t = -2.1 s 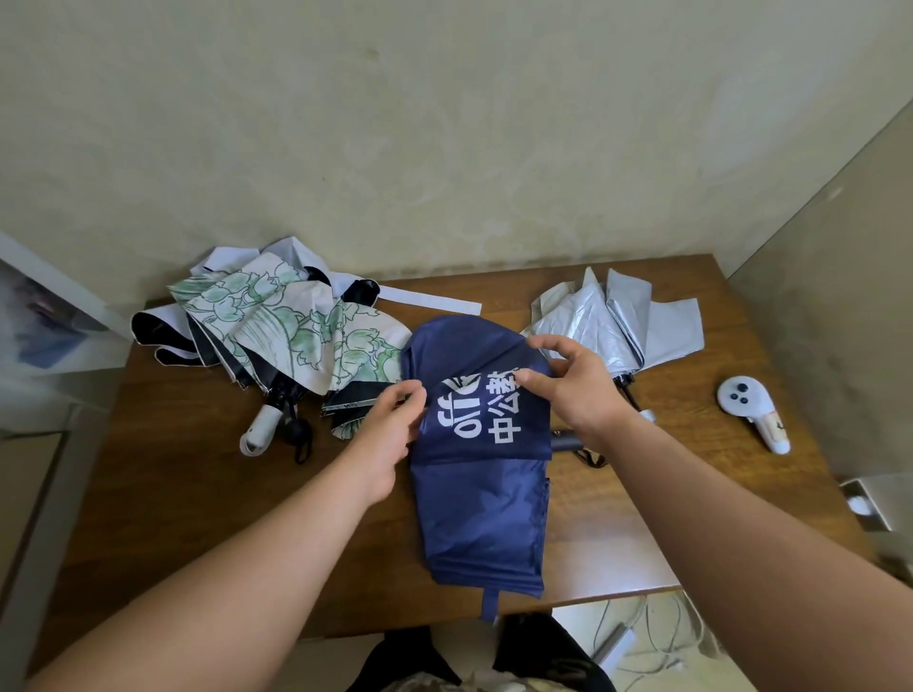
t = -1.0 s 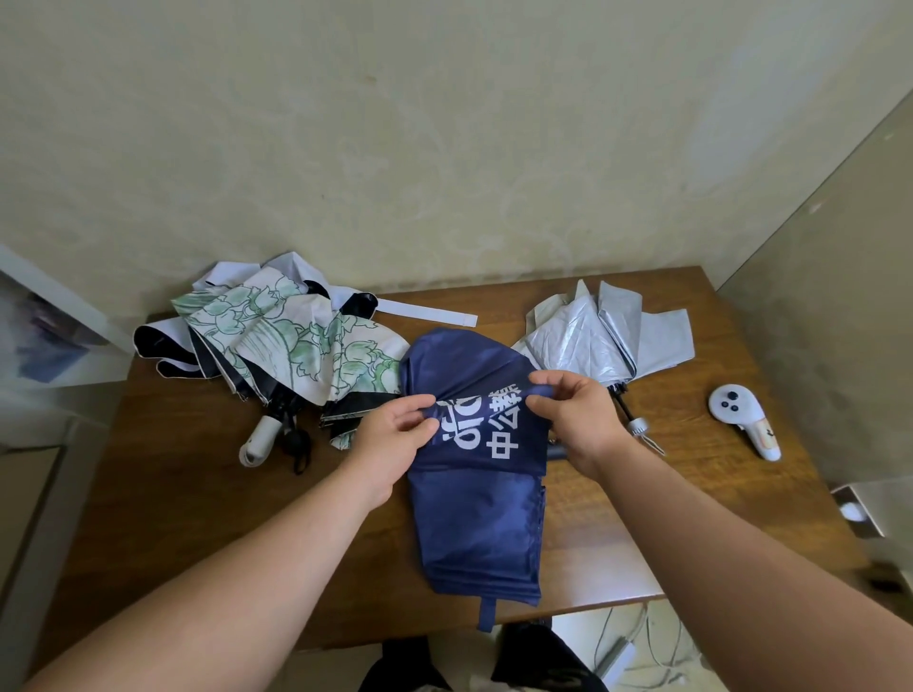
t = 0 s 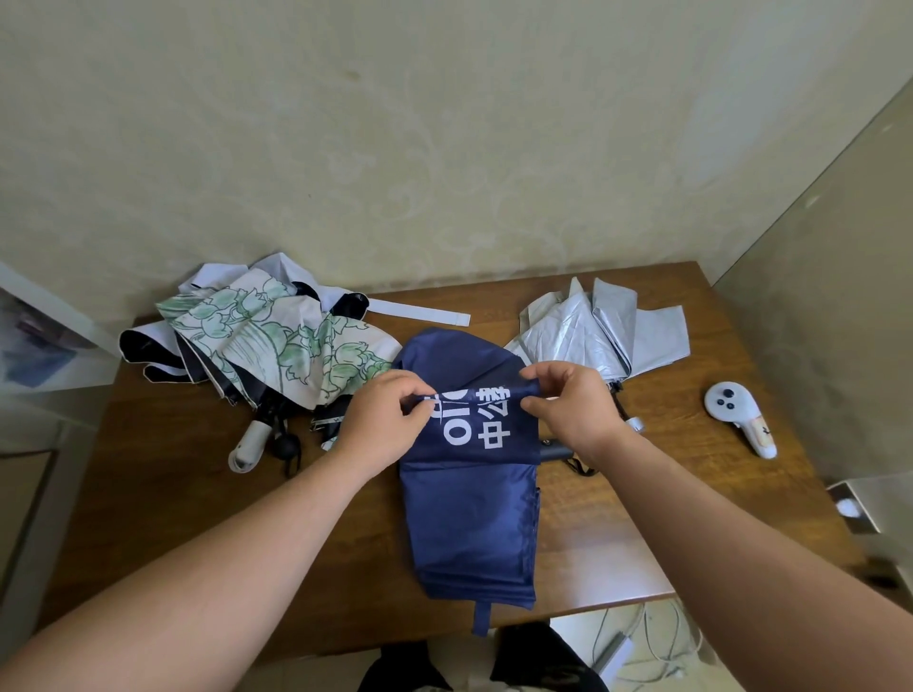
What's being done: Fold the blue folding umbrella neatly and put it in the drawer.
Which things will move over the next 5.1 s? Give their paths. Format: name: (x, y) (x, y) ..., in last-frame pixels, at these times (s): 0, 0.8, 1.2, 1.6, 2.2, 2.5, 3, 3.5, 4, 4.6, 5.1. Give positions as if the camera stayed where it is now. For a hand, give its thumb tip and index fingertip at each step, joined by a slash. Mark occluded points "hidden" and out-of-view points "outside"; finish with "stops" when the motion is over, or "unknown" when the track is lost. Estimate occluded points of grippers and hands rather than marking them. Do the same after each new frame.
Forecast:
left hand: (429, 401)/(434, 399) (422, 446)/(430, 442) (417, 501)/(433, 475) (401, 557)/(418, 547) (407, 561)/(453, 539) (415, 589)/(450, 546) (437, 553)/(456, 539) (438, 393)/(413, 360) (429, 414)/(440, 393) (418, 433)/(396, 407) (439, 448)/(419, 434)
right hand: (525, 402)/(523, 378) (511, 434)/(509, 427) (518, 488)/(512, 479) (525, 545)/(520, 540) (540, 592)/(516, 567) (500, 605)/(480, 568) (517, 434)/(511, 415) (528, 444)/(515, 404) (496, 409)/(500, 380) (485, 403)/(487, 405) (493, 433)/(492, 432)

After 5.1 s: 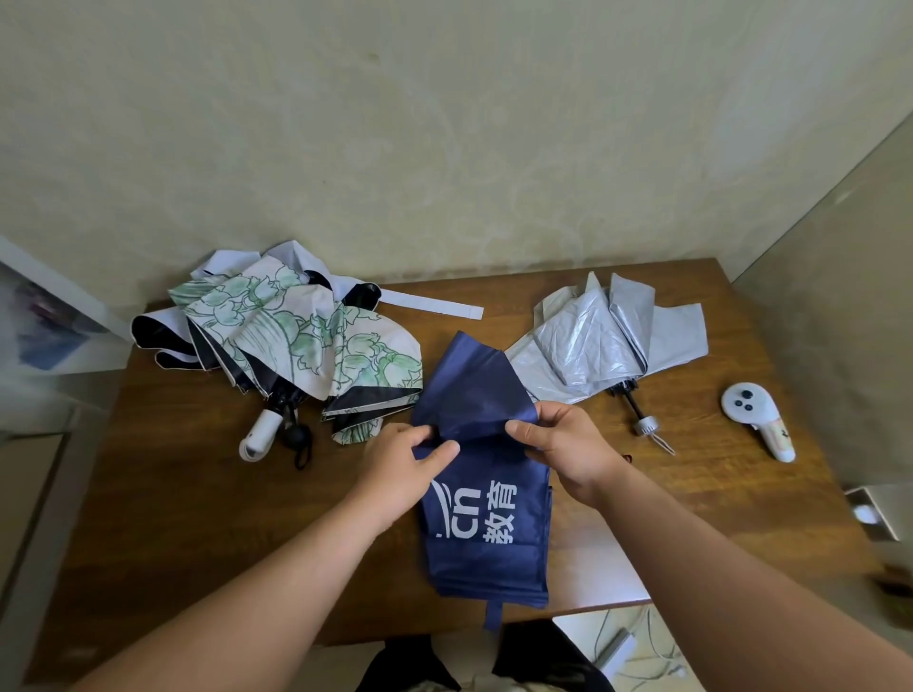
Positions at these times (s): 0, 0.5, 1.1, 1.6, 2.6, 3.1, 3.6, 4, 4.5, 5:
navy blue folding umbrella: (484, 465) (482, 466) (482, 465) (484, 464) (485, 463) (481, 475) (484, 490) (481, 482) (482, 491) (489, 488)
left hand: (452, 443)/(431, 428) (441, 426)/(430, 430) (413, 413)/(421, 393) (448, 428)/(457, 417) (439, 460)/(454, 440) (424, 551)/(448, 540) (418, 586)/(439, 573) (429, 586)/(440, 578) (430, 555)/(452, 555) (472, 535)/(488, 521)
right hand: (508, 429)/(508, 428) (521, 411)/(530, 414) (530, 396)/(531, 379) (525, 414)/(528, 403) (535, 433)/(506, 425) (545, 530)/(543, 532) (570, 582)/(554, 576) (500, 566)/(472, 523) (531, 584)/(498, 532) (546, 413)/(546, 407)

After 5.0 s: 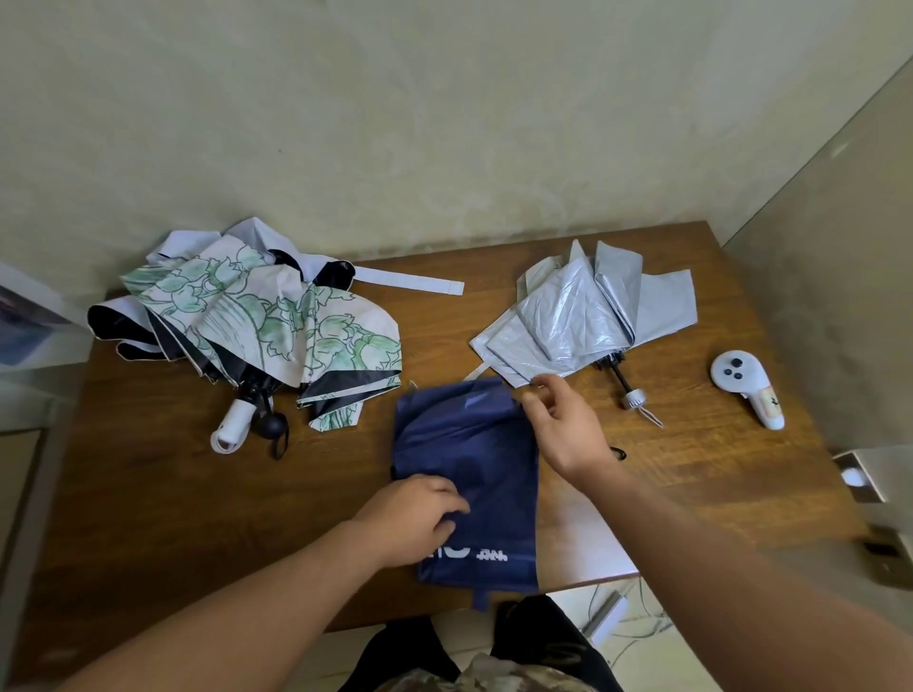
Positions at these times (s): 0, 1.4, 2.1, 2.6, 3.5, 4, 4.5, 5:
left hand: (455, 519)/(472, 503) (437, 407)/(450, 399) (405, 401)/(413, 383) (411, 376)/(410, 373) (416, 400)/(409, 377) (411, 437)/(414, 431) (420, 458)/(422, 453) (410, 542)/(425, 537)
right hand: (528, 392)/(528, 385) (509, 385)/(508, 385) (509, 396)/(502, 383) (515, 388)/(515, 377) (522, 385)/(521, 373) (523, 412)/(523, 415) (540, 443)/(535, 446) (543, 540)/(528, 539)

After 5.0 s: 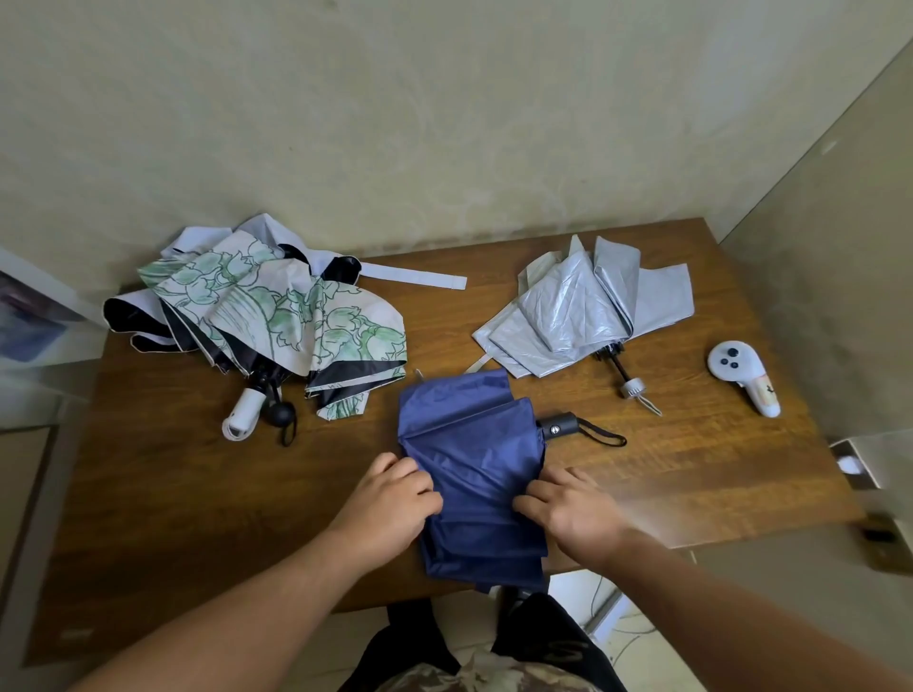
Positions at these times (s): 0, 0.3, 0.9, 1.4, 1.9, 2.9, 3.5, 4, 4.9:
navy blue folding umbrella: (474, 465) (473, 466) (471, 467) (467, 467) (473, 466) (474, 481) (481, 490) (482, 497) (483, 509)
left hand: (416, 524)/(430, 519) (418, 529)/(424, 526) (418, 553)/(433, 533) (445, 529)/(470, 508) (412, 406)/(393, 382) (426, 405)/(419, 383) (433, 444)/(428, 411) (427, 461)/(430, 412) (440, 520)/(444, 514)
right hand: (545, 520)/(530, 521) (552, 543)/(543, 535) (512, 541)/(482, 510) (493, 505)/(479, 504) (494, 389)/(490, 361) (509, 461)/(493, 449) (512, 433)/(505, 385) (510, 430)/(500, 395) (532, 462)/(520, 457)

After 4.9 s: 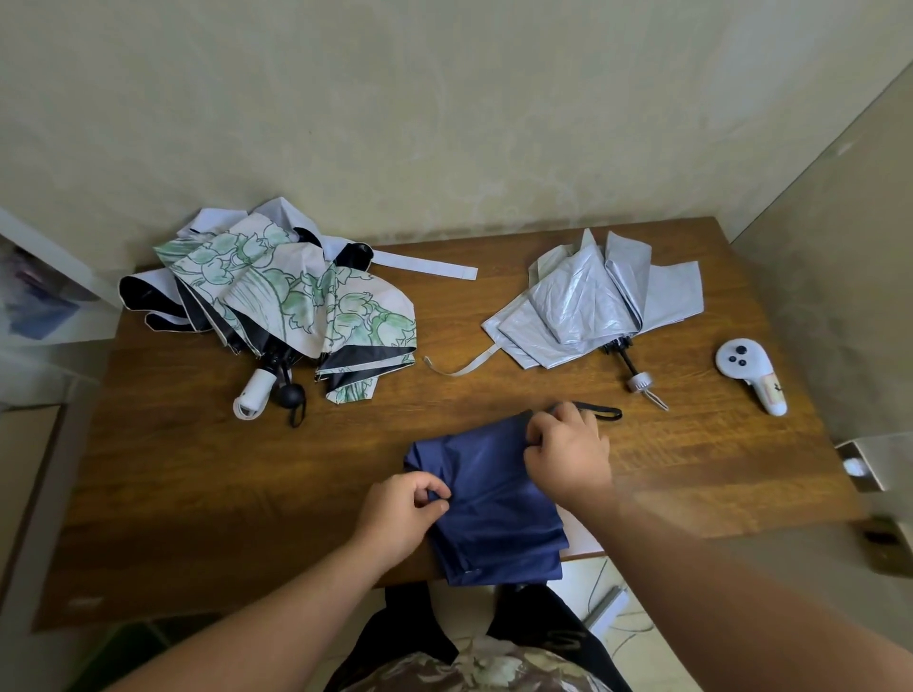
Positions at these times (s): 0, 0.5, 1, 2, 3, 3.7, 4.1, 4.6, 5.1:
navy blue folding umbrella: (489, 494) (482, 500) (479, 495) (494, 489) (498, 494) (504, 503) (500, 506) (468, 480) (398, 362)
left hand: (446, 503)/(450, 497) (434, 468)/(419, 472) (418, 474)/(416, 465) (430, 443)/(428, 429) (478, 496)/(460, 490) (474, 505)/(475, 435) (469, 514)/(460, 447) (435, 497)/(429, 456) (348, 393)/(377, 340)
right hand: (539, 449)/(527, 444) (487, 472)/(484, 415) (493, 470)/(501, 412) (519, 408)/(526, 423) (536, 501)/(547, 507) (511, 469)/(491, 426) (532, 465)/(510, 432) (514, 459)/(485, 410) (470, 357)/(454, 317)

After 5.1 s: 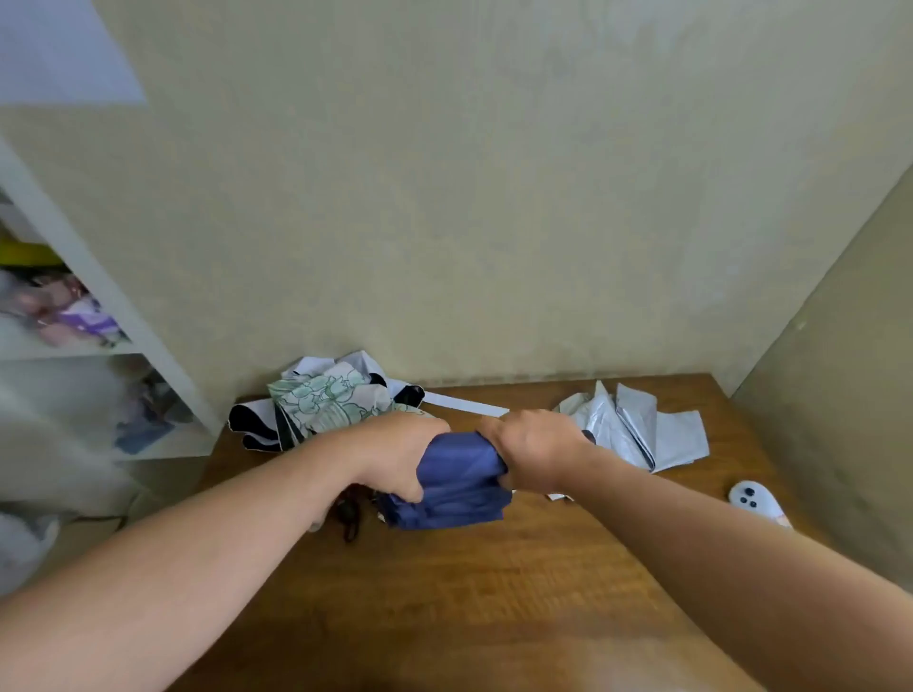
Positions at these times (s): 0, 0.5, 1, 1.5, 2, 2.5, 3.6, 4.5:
navy blue folding umbrella: (454, 475) (436, 460) (442, 442) (422, 444) (424, 434) (419, 440) (415, 421) (419, 441)
left hand: (418, 496)/(440, 457) (434, 474)/(450, 411) (391, 442)/(413, 417) (389, 454)/(394, 431) (389, 441)/(395, 413) (387, 466)/(373, 439) (389, 429)/(386, 421) (373, 451)/(377, 437)
right hand: (507, 474)/(496, 443) (480, 455)/(458, 426) (490, 464)/(475, 450) (453, 459)/(437, 422) (470, 455)/(468, 437) (471, 444)/(457, 406) (409, 451)/(414, 395) (461, 475)/(447, 459)

